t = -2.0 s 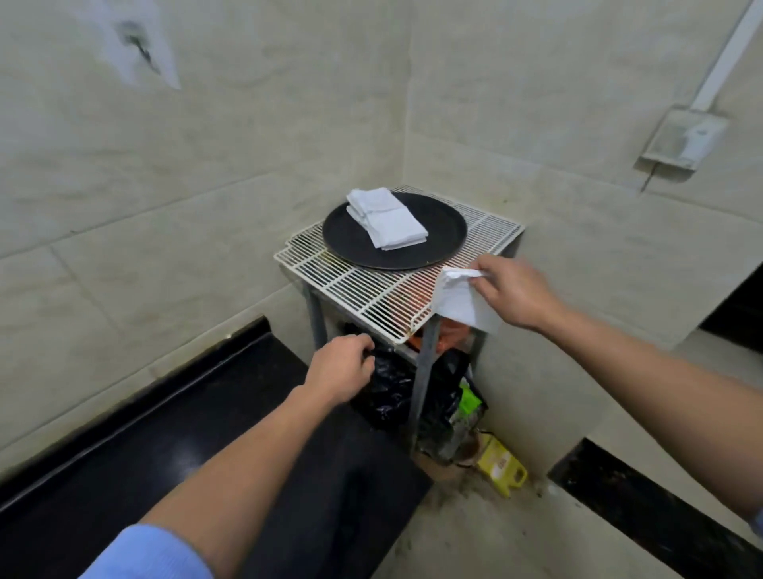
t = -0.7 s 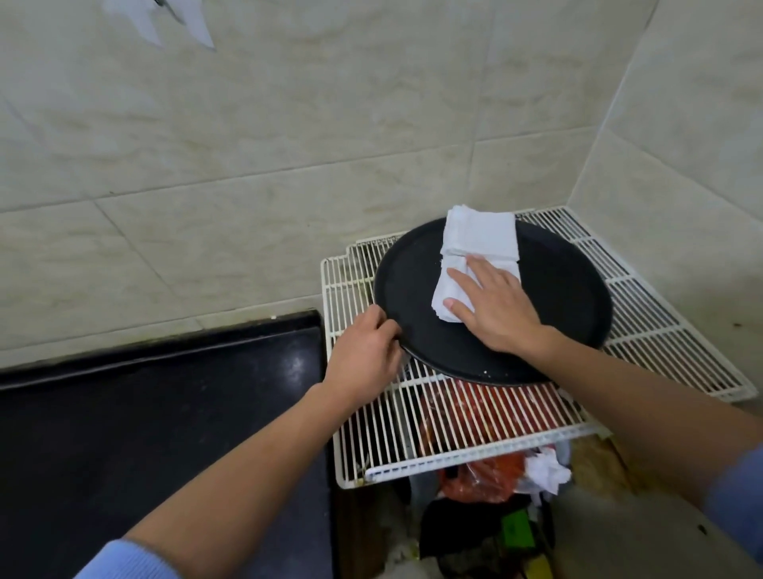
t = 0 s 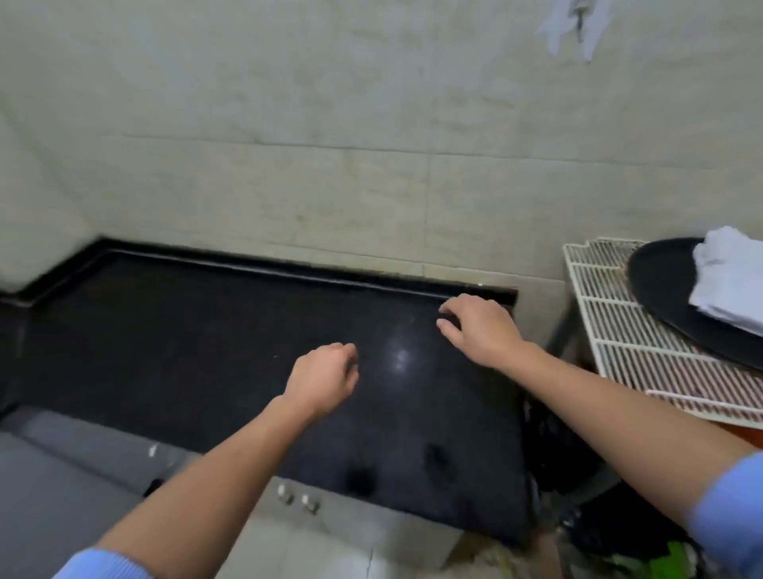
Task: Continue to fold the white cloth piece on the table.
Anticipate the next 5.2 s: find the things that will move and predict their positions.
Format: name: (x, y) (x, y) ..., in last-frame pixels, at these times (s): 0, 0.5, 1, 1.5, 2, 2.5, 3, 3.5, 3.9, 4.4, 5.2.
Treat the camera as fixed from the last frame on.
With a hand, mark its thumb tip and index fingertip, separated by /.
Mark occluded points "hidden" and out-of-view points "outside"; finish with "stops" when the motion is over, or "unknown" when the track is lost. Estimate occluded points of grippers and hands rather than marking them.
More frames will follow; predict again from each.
left hand: (355, 365)/(354, 362) (6, 507)/(10, 500) outside outside outside outside outside outside outside outside outside
right hand: (439, 317)/(441, 308) (128, 399)/(134, 390) outside outside outside outside outside outside outside outside outside

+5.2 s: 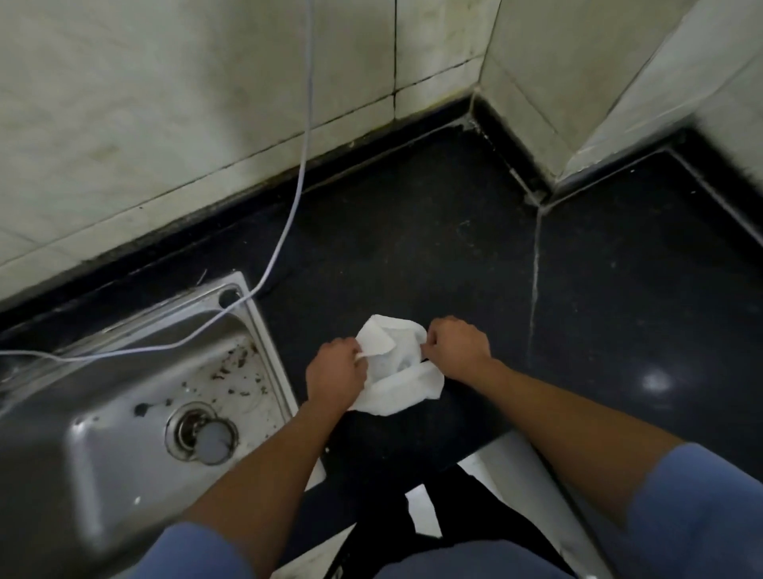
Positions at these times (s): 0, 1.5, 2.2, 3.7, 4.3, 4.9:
white cloth piece: (396, 365) (401, 376) (391, 351) (371, 357) (351, 369) (359, 366)
left hand: (363, 356)/(357, 354) (369, 486)/(365, 479) (328, 347)/(320, 361) (322, 404)/(317, 388) (312, 406)/(309, 395) (342, 393)/(322, 355)
right hand: (423, 342)/(433, 342) (479, 402)/(473, 402) (429, 305)/(432, 299) (394, 327)/(401, 327) (353, 354)/(355, 356) (371, 363)/(361, 324)

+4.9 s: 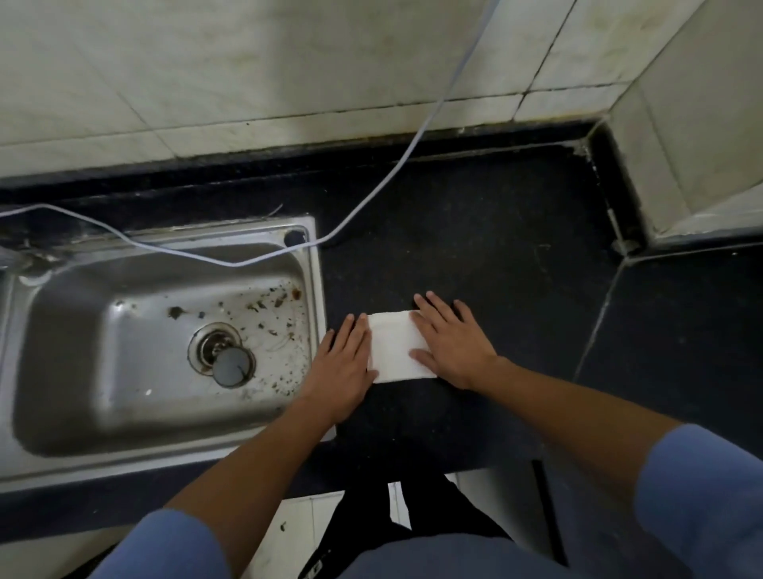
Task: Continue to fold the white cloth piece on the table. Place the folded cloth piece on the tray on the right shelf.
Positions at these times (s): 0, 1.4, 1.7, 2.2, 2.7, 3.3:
white cloth piece: (399, 346) outside outside hidden hidden hidden
left hand: (376, 366)/(368, 323) (538, 548)/(547, 524) outside unknown
right hand: (412, 348)/(414, 308) outside outside unknown

